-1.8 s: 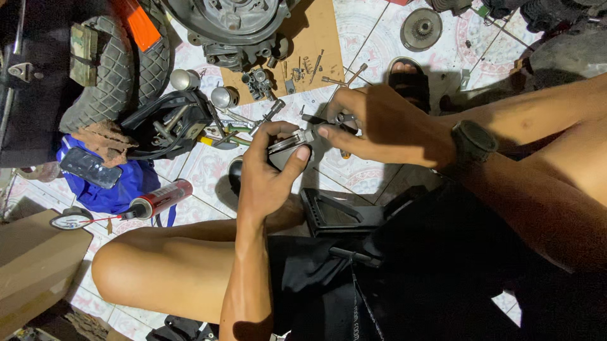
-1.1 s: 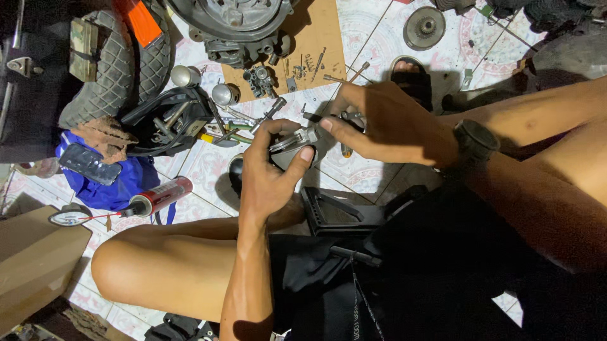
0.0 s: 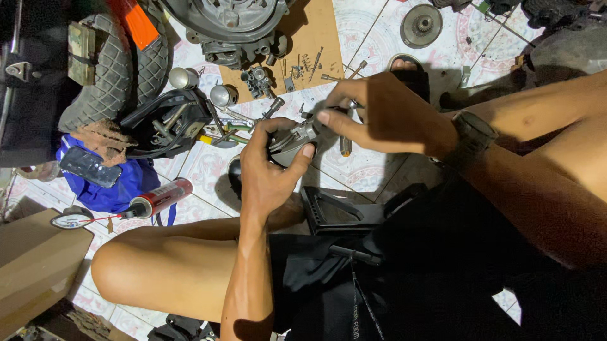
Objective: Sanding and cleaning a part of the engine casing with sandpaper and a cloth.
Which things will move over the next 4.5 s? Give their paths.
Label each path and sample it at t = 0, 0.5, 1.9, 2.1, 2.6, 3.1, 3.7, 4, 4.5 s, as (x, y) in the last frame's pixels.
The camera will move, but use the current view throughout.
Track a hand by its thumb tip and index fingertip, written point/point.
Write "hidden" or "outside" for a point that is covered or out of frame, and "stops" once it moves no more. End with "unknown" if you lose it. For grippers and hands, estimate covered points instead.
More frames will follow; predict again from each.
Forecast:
small grey metal engine housing: (293, 142) (298, 133) (297, 125) (296, 129) (295, 127) (292, 126) (286, 131) stops
Y-shaped three-way socket wrench: (346, 81) (346, 81) (346, 81) (346, 81) (345, 77) (351, 71) (336, 44) (289, 59) (197, 84)
swivel-head socket spanner: (343, 108) (342, 108) (355, 77) hidden hidden hidden (355, 40) (335, 38) outside
left hand: (307, 147)/(291, 129) (307, 136)/(296, 122) (306, 135)/(288, 121) (304, 138)/(288, 129) (304, 138)/(288, 127) (301, 132)/(281, 126) (271, 115)/(266, 111) (287, 77)/(270, 29) (215, 65)/(231, 77)
right hand: (321, 118)/(328, 109) (329, 115)/(328, 106) (354, 76)/(360, 75) (347, 91)/(351, 92) (348, 87)/(353, 87) (354, 79)/(361, 79) (337, 55)/(344, 53) (310, 73)/(316, 57) (300, 3)/outside

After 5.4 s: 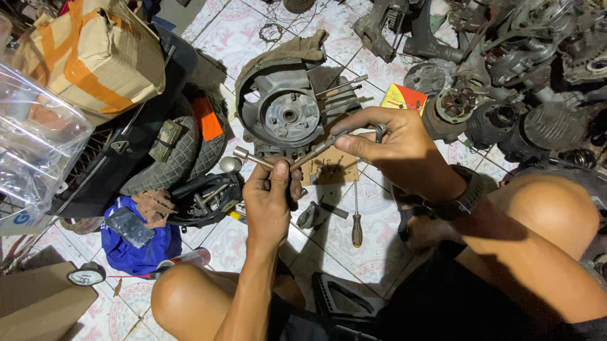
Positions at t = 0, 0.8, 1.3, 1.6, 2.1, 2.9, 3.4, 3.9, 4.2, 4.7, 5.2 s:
Y-shaped three-way socket wrench: (283, 171) (268, 168) (260, 176) (261, 178) (267, 179) (276, 183) (274, 190) (283, 199) (276, 191) (253, 182) (254, 183)
swivel-head socket spanner: (358, 135) (345, 130) (339, 141) (332, 137) (327, 149) (330, 154) (333, 164) (346, 155) (334, 149) (313, 156) (320, 155)
left hand: (283, 163)/(291, 169) (268, 166)/(273, 163) (274, 168)/(268, 163) (274, 170)/(269, 167) (279, 172)/(274, 169) (287, 175)/(286, 172) (274, 177)/(285, 187) (300, 189)/(303, 188) (288, 185)/(290, 186) (255, 167)/(264, 165) (257, 167)/(265, 165)
right hand: (339, 142)/(334, 132) (325, 141)/(319, 132) (342, 147)/(318, 119) (334, 146)/(328, 127) (325, 154)/(313, 142) (330, 157)/(320, 146) (326, 167)/(315, 164) (336, 146)/(336, 141) (327, 146)/(324, 140) (332, 170)/(315, 166) (331, 159)/(308, 145)

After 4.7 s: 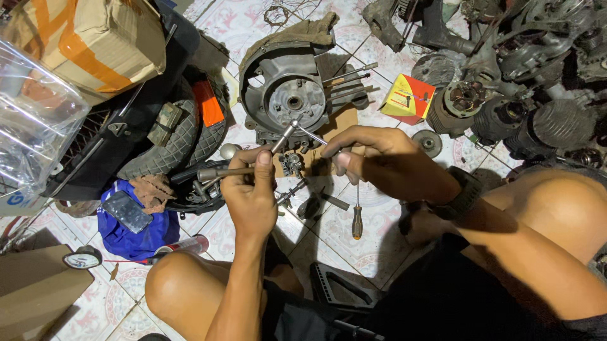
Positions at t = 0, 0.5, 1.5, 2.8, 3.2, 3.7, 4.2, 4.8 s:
Y-shaped three-way socket wrench: (259, 169) (260, 170) (269, 169) (268, 172) (281, 186) (281, 179) (273, 181) (285, 184)
swivel-head socket spanner: (324, 143) (333, 142) (338, 149) (336, 154) (354, 157) (350, 156) (351, 153) (349, 149)
left hand: (262, 153)/(271, 151) (264, 153)/(272, 151) (272, 156)/(278, 156) (272, 158)/(280, 153) (290, 178)/(300, 175) (291, 169)/(297, 163) (280, 171)/(294, 168) (299, 175)/(300, 172)
right hand: (344, 158)/(326, 154) (344, 147)/(320, 132) (347, 167)/(332, 154) (355, 164)/(346, 174) (367, 150)/(355, 136) (360, 167)/(349, 158) (366, 151)/(350, 138) (356, 152)/(353, 136)

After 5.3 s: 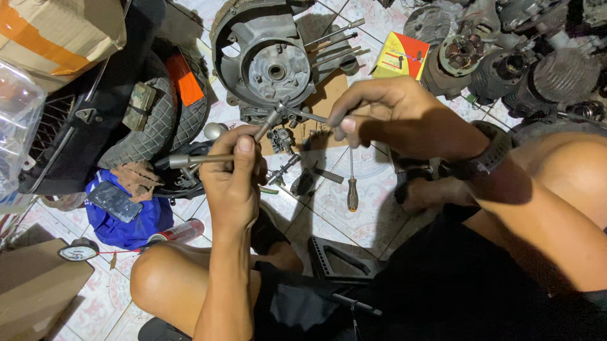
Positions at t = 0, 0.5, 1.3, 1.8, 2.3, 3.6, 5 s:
Y-shaped three-way socket wrench: (241, 155) (284, 172) (257, 156) (281, 165) (249, 153) (248, 154) (270, 172)
swivel-head socket spanner: (322, 119) (351, 117) (339, 120) (347, 111) (322, 112) (327, 120) (350, 132)
left hand: (248, 140)/(259, 134) (297, 164)/(304, 163) (264, 147)/(276, 142) (295, 155)/(300, 151) (253, 135)/(262, 131) (251, 142)/(264, 142) (283, 165)/(292, 164)
right hand: (344, 129)/(333, 127) (354, 101)/(345, 81) (345, 120)/(340, 112) (343, 111)/(340, 101) (345, 123)/(327, 119) (350, 130)/(333, 132) (364, 120)/(356, 111)

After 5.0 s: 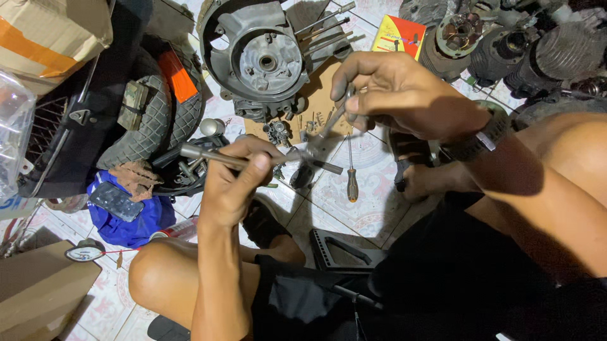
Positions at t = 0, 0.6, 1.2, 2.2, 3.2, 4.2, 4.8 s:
Y-shaped three-way socket wrench: (254, 166) (247, 150) (243, 149) (259, 140) (258, 140) (267, 135) (298, 143)
swivel-head socket spanner: (333, 120) (314, 114) (323, 105) (322, 97) (323, 92) (326, 96) (339, 91)
left hand: (266, 158)/(278, 157) (256, 132)/(263, 134) (249, 135)/(264, 137) (262, 123)/(261, 142) (261, 122)/(262, 142) (269, 118)/(271, 136) (314, 131)/(318, 136)
right hand: (346, 106)/(338, 97) (325, 123)/(327, 123) (332, 105)/(322, 87) (333, 102)/(324, 82) (338, 95)/(329, 78) (337, 99)/(324, 82) (340, 85)/(327, 49)

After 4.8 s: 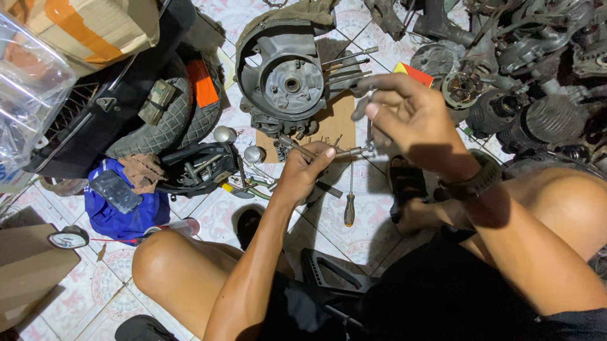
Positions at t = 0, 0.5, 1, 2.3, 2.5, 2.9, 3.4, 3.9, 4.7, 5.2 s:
Y-shaped three-way socket wrench: (318, 159) (292, 147) (319, 157) (301, 149) (290, 147) (316, 157) (299, 150) (307, 153) (296, 150) (302, 152)
swivel-head socket spanner: (370, 118) (359, 121) (375, 116) (355, 121) (359, 113) (376, 111) (361, 119) (367, 113) (367, 119) (362, 108)
left hand: (335, 150)/(337, 156) (299, 133)/(300, 147) (331, 148)/(336, 153) (308, 133)/(314, 140) (295, 131)/(292, 149) (328, 150)/(333, 153) (305, 134)/(310, 141) (315, 145)/(321, 155) (303, 134)/(302, 150) (308, 142)/(311, 153)
right hand: (372, 113)/(365, 82) (377, 125)/(370, 111) (372, 108)/(364, 83) (356, 133)/(352, 130) (373, 121)/(361, 111) (383, 96)/(374, 74) (362, 126)/(355, 124) (379, 100)/(373, 81) (363, 128)/(358, 117) (368, 109)/(374, 80)

